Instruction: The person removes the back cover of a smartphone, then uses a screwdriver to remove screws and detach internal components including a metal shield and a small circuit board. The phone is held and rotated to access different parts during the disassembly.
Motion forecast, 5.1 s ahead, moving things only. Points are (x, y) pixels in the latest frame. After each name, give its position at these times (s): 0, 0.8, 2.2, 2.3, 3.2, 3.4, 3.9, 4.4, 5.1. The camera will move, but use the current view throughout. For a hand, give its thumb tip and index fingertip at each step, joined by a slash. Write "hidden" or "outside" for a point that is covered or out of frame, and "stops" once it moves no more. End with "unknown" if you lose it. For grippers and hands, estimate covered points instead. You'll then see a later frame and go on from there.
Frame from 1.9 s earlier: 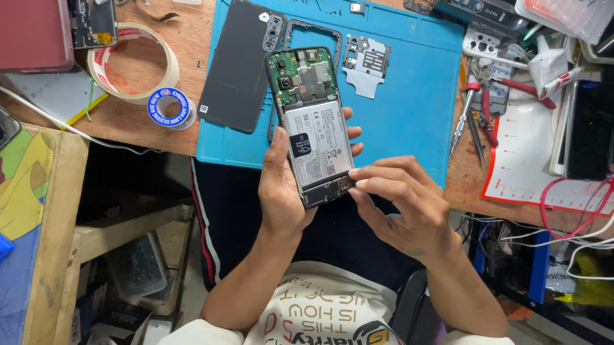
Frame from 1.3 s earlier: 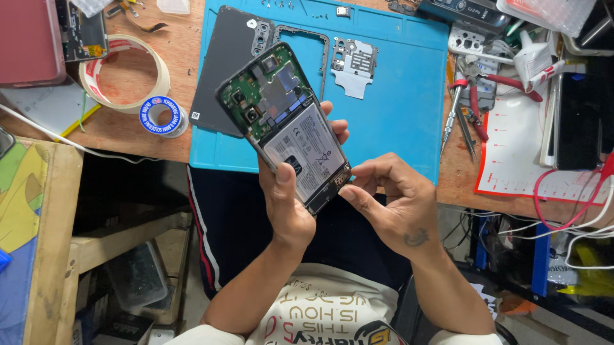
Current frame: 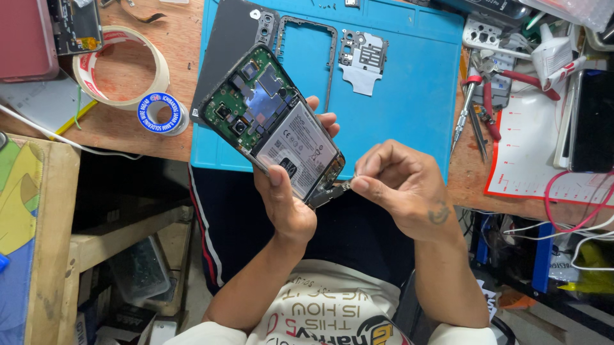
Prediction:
opened smartphone with exposed battery: (274, 126) (229, 116) (282, 115) (286, 119) (328, 155) (334, 163) (342, 174) (348, 185) (352, 195)
small black speaker cover strip: (332, 194) (362, 126) (339, 152) stops
left hand: (271, 172)/(286, 110) (210, 150)/(243, 93) (239, 129)/(298, 90) (241, 130)/(302, 93) (288, 155)/(345, 135) (293, 164)/(351, 147) (303, 171)/(355, 152) (323, 191)/(362, 163) (329, 203)/(365, 173)
right hand: (357, 182)/(371, 177) (378, 125)/(385, 114) (355, 159)/(365, 136) (358, 156)/(370, 133) (379, 146)/(388, 136) (374, 147)/(377, 135) (413, 150)/(413, 145) (443, 165)/(416, 173) (420, 205)/(366, 161)

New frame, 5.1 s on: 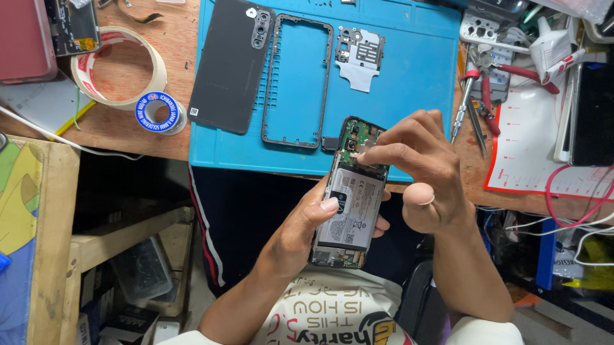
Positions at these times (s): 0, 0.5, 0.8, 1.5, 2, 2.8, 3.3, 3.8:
opened smartphone with exposed battery: (351, 193) (352, 197) (350, 196) (351, 198) (354, 198) (357, 199) (358, 195) (349, 180)
left hand: (329, 201)/(365, 171) (333, 197)/(371, 182) (335, 198)/(370, 184) (334, 190)/(373, 187) (337, 189)/(376, 186) (339, 191)/(377, 191) (341, 190)/(377, 184) (320, 184)/(364, 164)
right hand: (419, 200)/(365, 159) (391, 214)/(362, 166) (384, 203)/(363, 168) (363, 188)/(370, 174) (355, 179)/(376, 171) (348, 171)/(380, 171) (356, 168)/(379, 168) (394, 159)/(392, 154)

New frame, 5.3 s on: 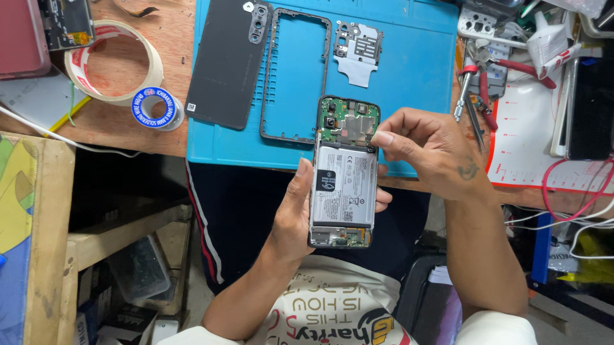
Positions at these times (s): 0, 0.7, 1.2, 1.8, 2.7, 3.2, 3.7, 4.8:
opened smartphone with exposed battery: (344, 172) (314, 148) (294, 145) (289, 140) (290, 138) (290, 135) (294, 132) (309, 128)
left hand: (298, 161)/(366, 156) (274, 151)/(331, 121) (271, 173)/(301, 117) (289, 175)/(293, 116) (276, 172)/(298, 116) (257, 168)/(301, 115) (270, 164)/(298, 113) (316, 196)/(304, 106)
right hand: (383, 138)/(379, 142) (379, 181)/(386, 161) (362, 195)/(371, 182) (356, 187)/(363, 184) (367, 186)/(372, 170) (365, 181)/(370, 167) (356, 193)/(365, 158) (342, 226)/(390, 164)

